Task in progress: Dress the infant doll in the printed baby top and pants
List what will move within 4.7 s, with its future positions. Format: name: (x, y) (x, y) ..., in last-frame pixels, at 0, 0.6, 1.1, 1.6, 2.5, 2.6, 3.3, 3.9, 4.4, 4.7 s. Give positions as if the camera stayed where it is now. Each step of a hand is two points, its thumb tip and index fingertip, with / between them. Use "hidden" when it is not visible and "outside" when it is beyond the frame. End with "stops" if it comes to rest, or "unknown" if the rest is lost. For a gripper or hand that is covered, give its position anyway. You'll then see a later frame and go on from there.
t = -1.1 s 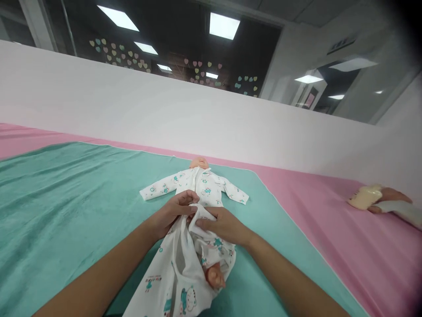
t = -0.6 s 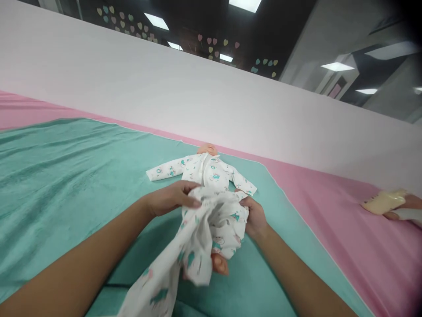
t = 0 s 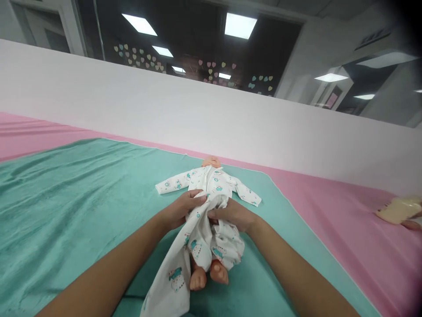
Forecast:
white printed baby pants: (201, 240) (199, 243) (201, 238) (202, 235) (203, 240) (204, 244) (208, 237) (208, 237) (209, 238) (207, 232)
left hand: (207, 198)/(209, 204) (209, 199)/(214, 199) (209, 202)/(215, 197) unknown
right hand: (213, 212)/(213, 212) (210, 204)/(207, 209) (221, 194)/(215, 194) (223, 198)/(207, 204) (217, 207)/(204, 207) (208, 232)/(196, 220) (210, 248)/(199, 236) (222, 234)/(203, 222) (216, 225)/(224, 235) (208, 213)/(208, 220)

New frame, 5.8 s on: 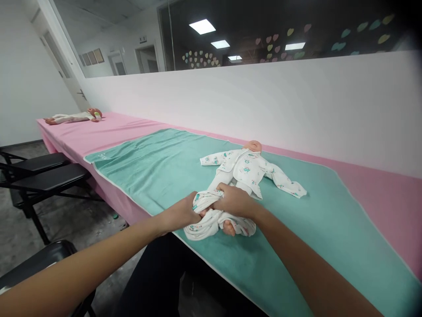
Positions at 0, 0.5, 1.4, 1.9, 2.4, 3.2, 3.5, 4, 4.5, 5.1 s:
white printed baby pants: (212, 218) (218, 206) (225, 205) (225, 205) (225, 205) (229, 206) (231, 205) (224, 210) stops
infant doll: (236, 182) (234, 180) (230, 172) stops
left hand: (205, 215)/(205, 204) (206, 191)/(209, 180) (233, 169)/(232, 159) (204, 158)/(203, 158) (225, 182)/(233, 182) (221, 181)/(226, 183) (225, 175)/(221, 172) (221, 186)/(223, 190) (224, 187)/(222, 191) (219, 199)/(218, 196)
right hand: (212, 205)/(219, 197) (213, 197)/(212, 193) (243, 167)/(244, 169) (242, 166)/(240, 160) (264, 192)/(263, 191) (242, 192)/(252, 200) (250, 184)/(251, 194) (234, 204)/(237, 202) (229, 196)/(231, 199) (243, 200)/(247, 201)

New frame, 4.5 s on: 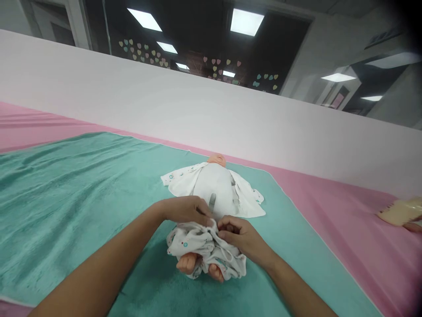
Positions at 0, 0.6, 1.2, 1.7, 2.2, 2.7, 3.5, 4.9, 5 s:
white printed baby pants: (206, 247) (209, 248) (209, 231) (204, 225) (201, 225) (200, 221) (210, 216) stops
infant doll: (212, 201) (212, 201) (212, 201) (218, 192) (216, 193) (215, 189) (218, 187) stops
left hand: (214, 224)/(210, 228) (210, 242)/(205, 234) (217, 196)/(204, 203) (207, 197)/(190, 197) (202, 188)/(193, 194) (207, 174)/(203, 178) (212, 174)/(210, 177) (206, 183)/(200, 181) (208, 184)/(201, 180)
right hand: (219, 232)/(219, 233) (232, 230)/(238, 232) (225, 194)/(215, 185) (226, 190)/(220, 185) (224, 193)/(224, 175) (227, 185)/(223, 176) (220, 176)/(218, 166) (231, 190)/(228, 188) (230, 193)/(226, 186)

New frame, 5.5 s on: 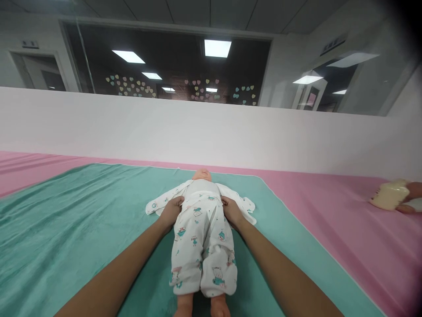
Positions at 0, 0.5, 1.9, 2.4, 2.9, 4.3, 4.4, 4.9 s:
white printed baby pants: (203, 238) (203, 236) (209, 229) (204, 230) (200, 232) (202, 244) (202, 245) (204, 237)
infant doll: (202, 205) (201, 205) (204, 200) (202, 199) (200, 202) (202, 217) stops
left hand: (188, 206)/(188, 206) (186, 196)/(187, 198) (196, 203)/(200, 193) (193, 194)/(198, 196) (185, 204)/(182, 199) (170, 304)/(188, 284) outside/(190, 299) outside/(222, 291)
right hand: (220, 207)/(213, 202) (219, 197)/(214, 197) (219, 200)/(219, 202) (219, 200)/(220, 202) (216, 215)/(214, 209) (197, 309)/(190, 313) outside (232, 289)/(224, 286)

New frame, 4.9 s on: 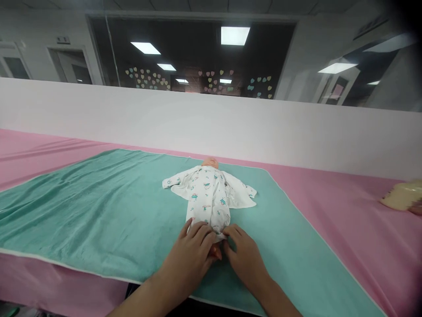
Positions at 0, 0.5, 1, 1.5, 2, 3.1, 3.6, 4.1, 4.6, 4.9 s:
white printed baby pants: (209, 204) (207, 199) (207, 216) (211, 210) (211, 214) (207, 210) (209, 214) (210, 221) stops
left hand: (216, 254)/(220, 238) (215, 238)/(216, 231) (184, 255)/(204, 241) (207, 199)/(208, 185) (194, 201)/(197, 204) (192, 180)/(195, 178) (199, 184)/(199, 178) (193, 180)/(191, 181) (190, 166)/(193, 165) (193, 166)/(194, 172)
right hand: (228, 241)/(222, 238) (222, 232)/(219, 238) (232, 233)/(229, 237) (218, 205)/(212, 201) (218, 216)/(210, 204) (220, 179)/(215, 175) (224, 181)/(221, 177) (239, 190)/(245, 196) (215, 183)/(216, 186) (219, 168)/(217, 171)

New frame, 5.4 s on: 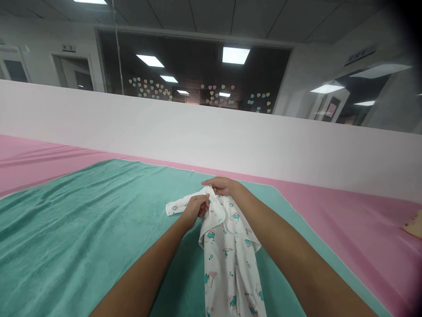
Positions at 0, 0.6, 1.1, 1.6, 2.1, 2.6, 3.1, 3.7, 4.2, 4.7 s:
left hand: (209, 194)/(208, 207) (226, 211)/(217, 209) (230, 216)/(225, 221) (235, 243)/(230, 242) (226, 186)/(225, 188) (227, 186)/(226, 189) (226, 187)/(225, 190) (229, 187)/(225, 191) (225, 189)/(225, 189) (226, 190)/(226, 188)
right hand: (203, 183)/(210, 183) (237, 182)/(237, 184) (224, 191)/(220, 183) (231, 192)/(229, 190) (227, 190)/(230, 192) (231, 186)/(228, 188) (229, 187)/(227, 188) (229, 191)/(227, 190) stops

